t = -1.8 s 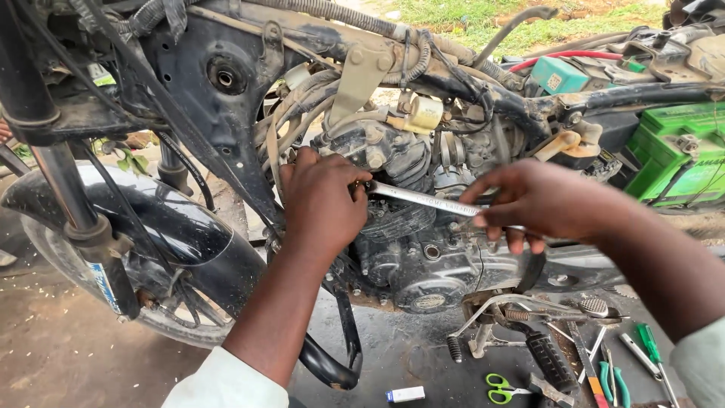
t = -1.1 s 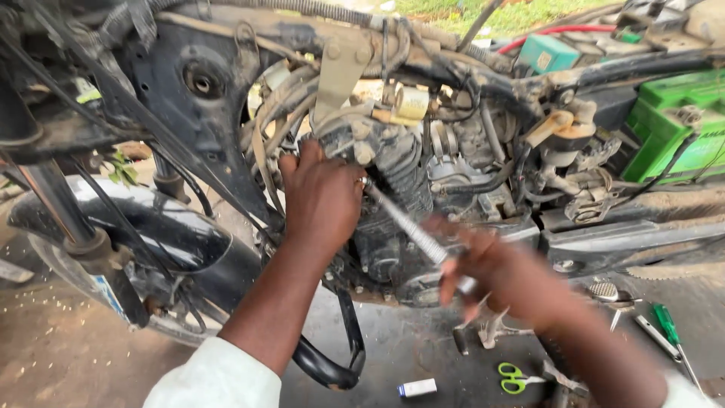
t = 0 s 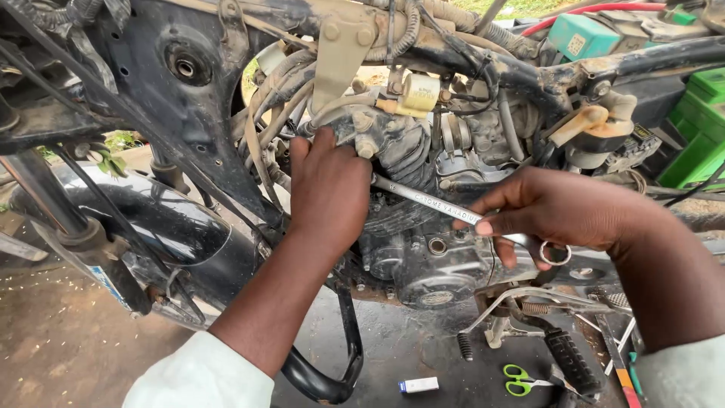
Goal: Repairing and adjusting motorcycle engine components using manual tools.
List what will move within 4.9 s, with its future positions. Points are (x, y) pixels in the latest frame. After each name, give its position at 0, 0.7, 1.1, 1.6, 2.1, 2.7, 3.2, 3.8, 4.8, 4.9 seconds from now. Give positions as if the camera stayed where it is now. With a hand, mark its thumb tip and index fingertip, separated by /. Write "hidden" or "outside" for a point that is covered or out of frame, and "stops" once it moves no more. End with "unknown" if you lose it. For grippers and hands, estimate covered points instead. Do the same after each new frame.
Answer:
long silver ring spanner: (470, 218) (472, 219) (403, 265) (434, 231) (467, 213) (423, 262) (445, 234) (453, 231) (387, 263) (406, 268)
right hand: (476, 228)/(465, 228) (489, 226)/(475, 237) (397, 262)/(382, 255) (420, 239)/(414, 230) (436, 205)/(430, 207) (419, 244)/(408, 254) (409, 219)/(404, 218) (422, 210)/(424, 232) (379, 251)/(373, 263) (397, 261)/(388, 263)

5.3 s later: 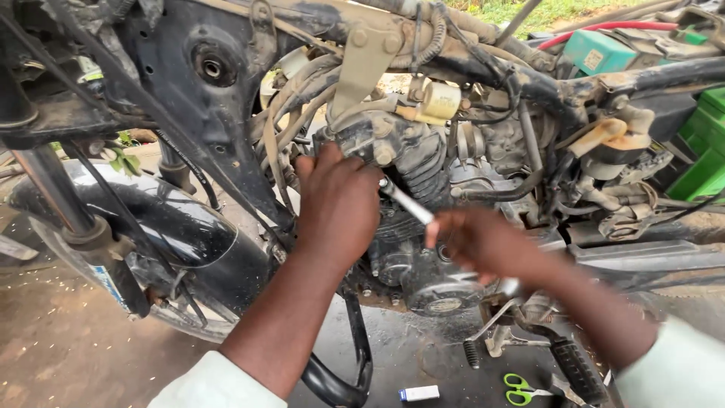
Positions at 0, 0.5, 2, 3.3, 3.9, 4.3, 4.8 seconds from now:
long silver ring spanner: (459, 240) (474, 236) (425, 271) (399, 262) (474, 228) (411, 268) (473, 229)
left hand: (373, 185)/(378, 183) (377, 184)/(377, 184) (377, 183)/(376, 184) (383, 192)/(383, 179) (372, 193)/(390, 177) stops
right hand: (429, 234)/(429, 249) (440, 221)/(429, 231) (412, 248)/(397, 256) (395, 248)/(392, 261) (433, 213)/(448, 237) (402, 247)/(396, 263) (430, 210)/(442, 242)

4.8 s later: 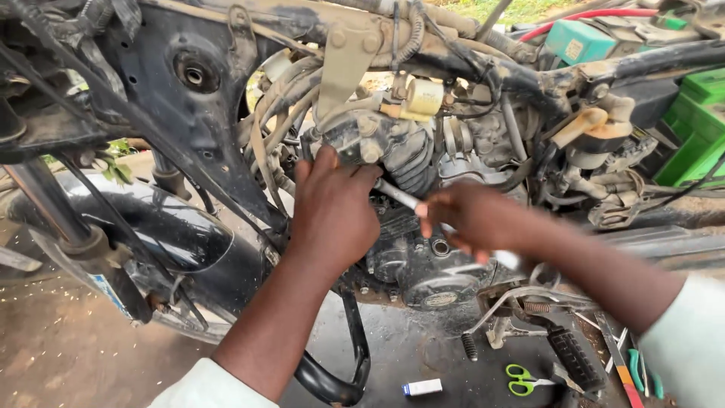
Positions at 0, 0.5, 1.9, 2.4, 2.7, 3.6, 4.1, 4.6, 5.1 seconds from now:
long silver ring spanner: (462, 228) (404, 272) (407, 270) (463, 237) (451, 245) (425, 263) (462, 242) (390, 276) (464, 222)
left hand: (360, 200)/(376, 178) (362, 203)/(373, 178) (362, 205)/(369, 181) (359, 203)/(370, 182) (363, 214)/(370, 173) (362, 213)/(365, 175) (363, 215)/(368, 178) (356, 203)/(364, 179) (362, 218)/(364, 174)
right hand: (418, 211)/(432, 242) (388, 247)/(389, 271) (395, 259)/(388, 255) (416, 215)/(432, 242) (414, 230)/(425, 252) (410, 248)/(404, 263) (422, 220)/(438, 251) (387, 257)/(383, 276) (424, 211)/(441, 240)

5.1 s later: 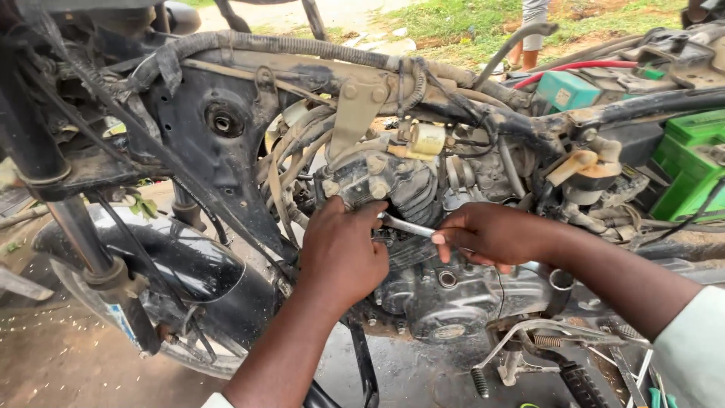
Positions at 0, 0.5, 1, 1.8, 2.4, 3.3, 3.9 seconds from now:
long silver ring spanner: (471, 247) (436, 284) (396, 306) (430, 290) (472, 248) (462, 274) (400, 299)
right hand: (434, 235)/(450, 263) (415, 260)/(425, 293) (394, 282)/(391, 301) (416, 275)/(409, 277) (430, 236)/(455, 267) (433, 250)/(439, 278) (399, 282)/(396, 304)

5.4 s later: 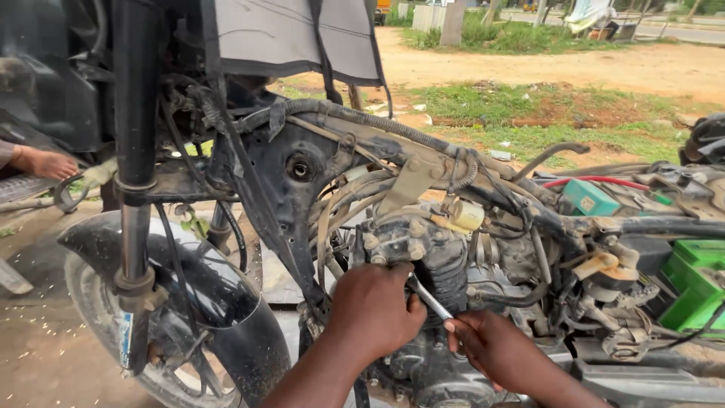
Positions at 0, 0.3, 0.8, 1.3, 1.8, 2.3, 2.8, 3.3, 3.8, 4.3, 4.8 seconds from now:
long silver ring spanner: (463, 334) (454, 340) (484, 340) (441, 348) (470, 345) (503, 317) (471, 334) (484, 330) (477, 342) (428, 349) (488, 319)
left hand: (415, 297)/(404, 274) (406, 300)/(403, 259) (406, 302)/(407, 267) (403, 303)/(406, 264) (404, 299)/(411, 262) (402, 303)/(411, 259) (402, 303)/(411, 263) (406, 295)/(414, 267) (415, 308)/(424, 268) (420, 294)/(425, 269) (428, 281)/(415, 261)
right hand: (449, 321)/(457, 351) (439, 325)/(443, 358) (452, 306)/(462, 342) (426, 325)/(423, 356) (455, 326)/(460, 353) (462, 298)/(483, 330) (448, 324)/(453, 348) (456, 313)/(459, 334) (462, 318)/(461, 347) (434, 340)/(426, 358) (459, 300)/(470, 334)

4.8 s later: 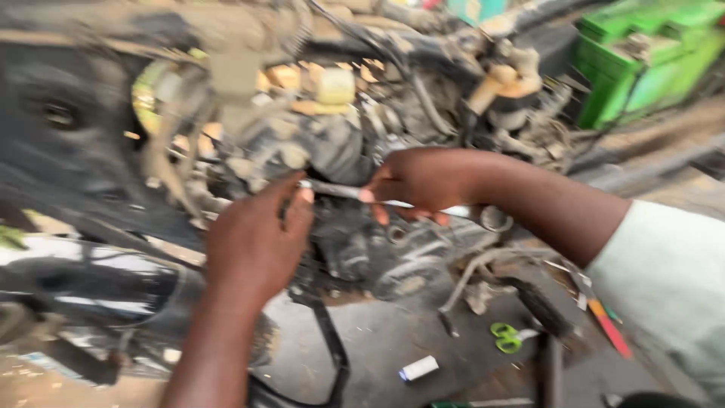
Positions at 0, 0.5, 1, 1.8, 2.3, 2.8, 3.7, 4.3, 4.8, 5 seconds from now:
long silver ring spanner: (400, 203) (376, 242) (354, 266) (657, 403) (584, 404) (584, 404) (584, 404) (584, 404) (584, 404) hidden
metal tubular socket spanner: (629, 269) (629, 269) (629, 269) (629, 269) (601, 266) (626, 272) hidden hidden hidden hidden
white spark plug: (305, 184) hidden hidden (328, 193) (328, 193) (328, 193) hidden hidden hidden hidden
left hand: (309, 193)/(296, 174) (296, 185)/(295, 174) (289, 190)/(296, 182) (292, 225)/(269, 189) (209, 272)/(185, 260) (294, 233)/(273, 207) (239, 197)/(251, 191) (247, 204)/(243, 191) (251, 197)/(243, 204) (257, 202)/(265, 200)
right hand: (358, 197)/(387, 226) (352, 227)/(369, 256) (346, 249)/(349, 272) outside (607, 302)/(613, 281) (638, 322)/(627, 311) (258, 210)/(242, 180) (267, 204)/(247, 195) (359, 247)/(374, 221) outside

